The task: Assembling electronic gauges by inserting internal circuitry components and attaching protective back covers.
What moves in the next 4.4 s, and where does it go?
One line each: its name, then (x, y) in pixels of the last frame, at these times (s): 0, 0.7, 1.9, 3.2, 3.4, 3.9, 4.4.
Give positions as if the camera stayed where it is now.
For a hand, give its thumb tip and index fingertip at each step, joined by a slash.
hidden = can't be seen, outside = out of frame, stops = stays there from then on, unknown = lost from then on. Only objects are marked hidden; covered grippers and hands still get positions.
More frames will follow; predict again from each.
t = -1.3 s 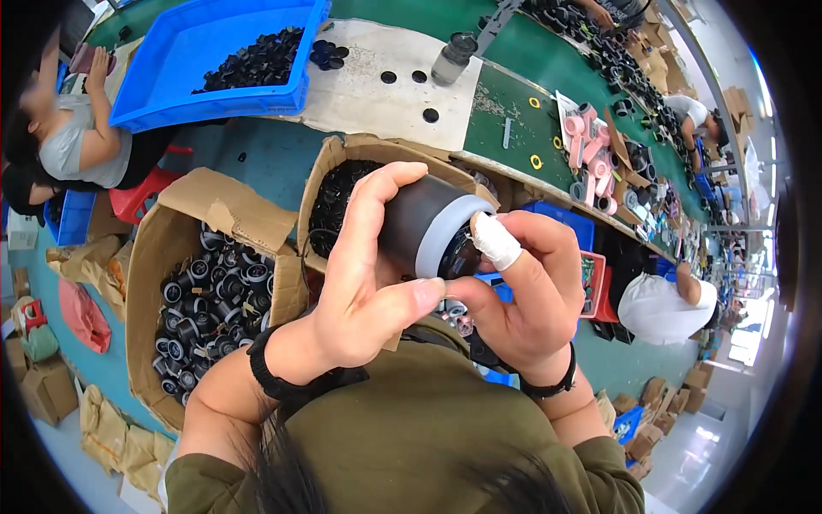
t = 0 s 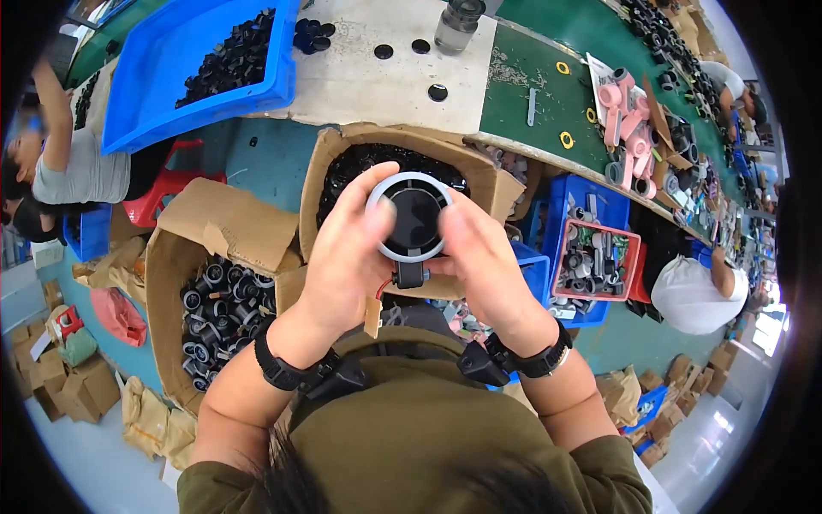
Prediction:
black gauge housing with grey rim: (410, 218) outside hidden hidden hidden hidden hidden
black gauge housing with grey rim: hidden hidden hidden (266, 368) (299, 387) (343, 382) (344, 382)
round black cover: hidden hidden hidden (306, 389) (353, 435) (417, 470) (438, 476)
left hand: (394, 215)/(399, 171) outside (184, 290)/(187, 287) (271, 417)/(261, 308) (283, 437)/(290, 304) (356, 430)/(353, 297) (344, 416)/(349, 315)
right hand: (446, 204)/(415, 189) (449, 222)/(443, 224) (455, 204)/(455, 206) (319, 418)/(273, 353) (355, 472)/(321, 394) (417, 503)/(435, 466) (414, 497)/(457, 458)

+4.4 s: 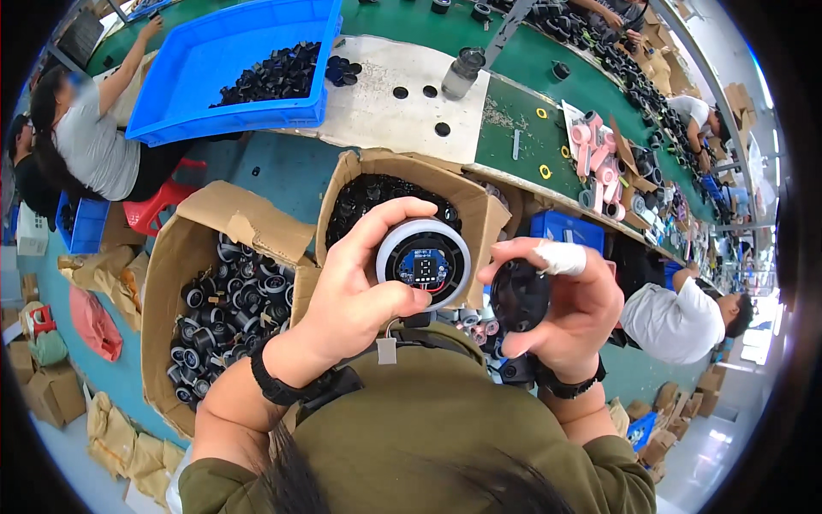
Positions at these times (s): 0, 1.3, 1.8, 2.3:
round black cover: (519, 296) (475, 275) (455, 274) (432, 276)
left hand: (420, 298)/(429, 210) (420, 293)/(418, 211) (416, 292)/(421, 206) (405, 312)/(416, 212)
right hand: (494, 360)/(532, 249) (456, 310)/(483, 246) (447, 301)/(458, 258) (445, 305)/(438, 262)

